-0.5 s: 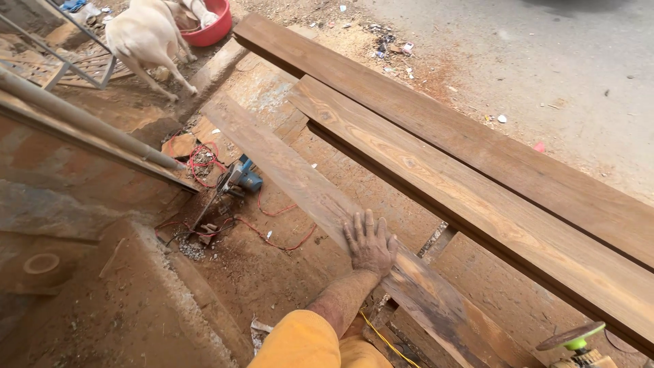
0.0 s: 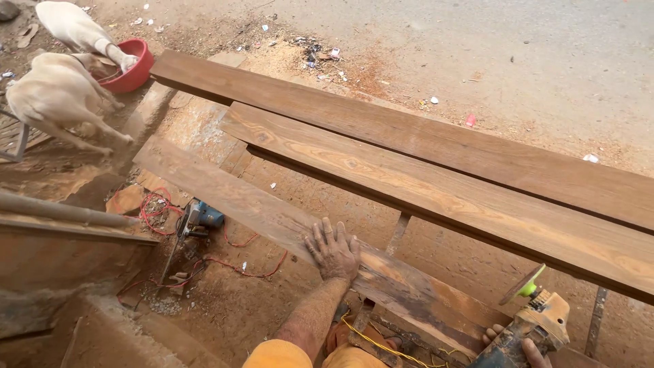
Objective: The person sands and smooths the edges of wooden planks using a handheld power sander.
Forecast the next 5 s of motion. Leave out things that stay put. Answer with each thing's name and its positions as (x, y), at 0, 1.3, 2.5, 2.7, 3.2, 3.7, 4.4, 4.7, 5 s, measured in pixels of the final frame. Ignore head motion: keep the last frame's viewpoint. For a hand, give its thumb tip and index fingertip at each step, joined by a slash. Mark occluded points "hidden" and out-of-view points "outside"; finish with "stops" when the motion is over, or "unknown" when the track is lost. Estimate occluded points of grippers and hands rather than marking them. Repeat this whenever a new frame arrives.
handheld power sander with green disc: (526, 329) (518, 340) (516, 343) (509, 359) outside outside outside outside outside
right hand: (528, 338)/(513, 322) (527, 340)/(511, 323) (521, 337)/(513, 328) (512, 356)/(499, 341) outside/(474, 367) outside outside outside outside

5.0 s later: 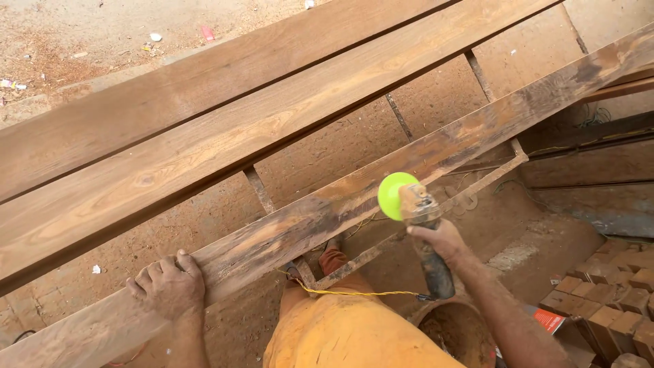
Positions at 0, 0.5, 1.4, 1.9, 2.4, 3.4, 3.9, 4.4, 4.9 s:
handheld power sander with green disc: (422, 220) (376, 239) (426, 223) (446, 217) (436, 211) (391, 207) (334, 235) (354, 237) (393, 214)
left hand: (182, 252)/(170, 264) (180, 241)/(174, 249) (183, 239)/(177, 244) stops
right hand: (408, 235)/(412, 227) (373, 257)/(382, 237) (411, 235)/(416, 226) (433, 225)/(437, 220) (418, 223)/(424, 214) (382, 228)/(389, 213) (335, 258)/(342, 232) (354, 258)/(363, 238) (387, 231)/(395, 220)

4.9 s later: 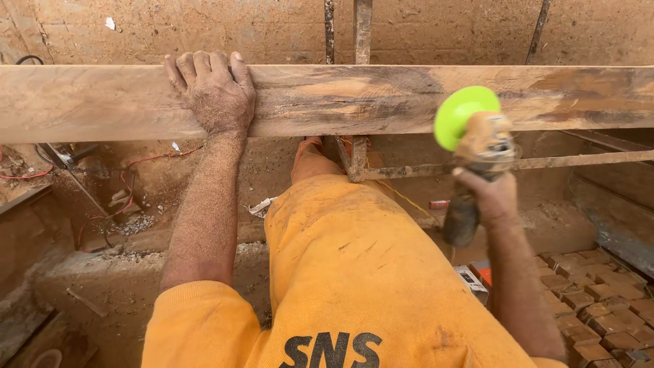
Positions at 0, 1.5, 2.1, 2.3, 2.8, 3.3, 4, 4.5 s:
handheld power sander with green disc: (478, 158) (418, 112) (221, 157) (274, 152) (448, 143) (258, 171) (450, 133) (311, 144)
left hand: (232, 55)/(223, 60) (416, 178)/(400, 145) (242, 194)/(260, 174) (283, 191)/(296, 166) (449, 173)/(432, 158) (276, 200)/(301, 177) (453, 163)/(444, 153) (328, 178)/(341, 160)

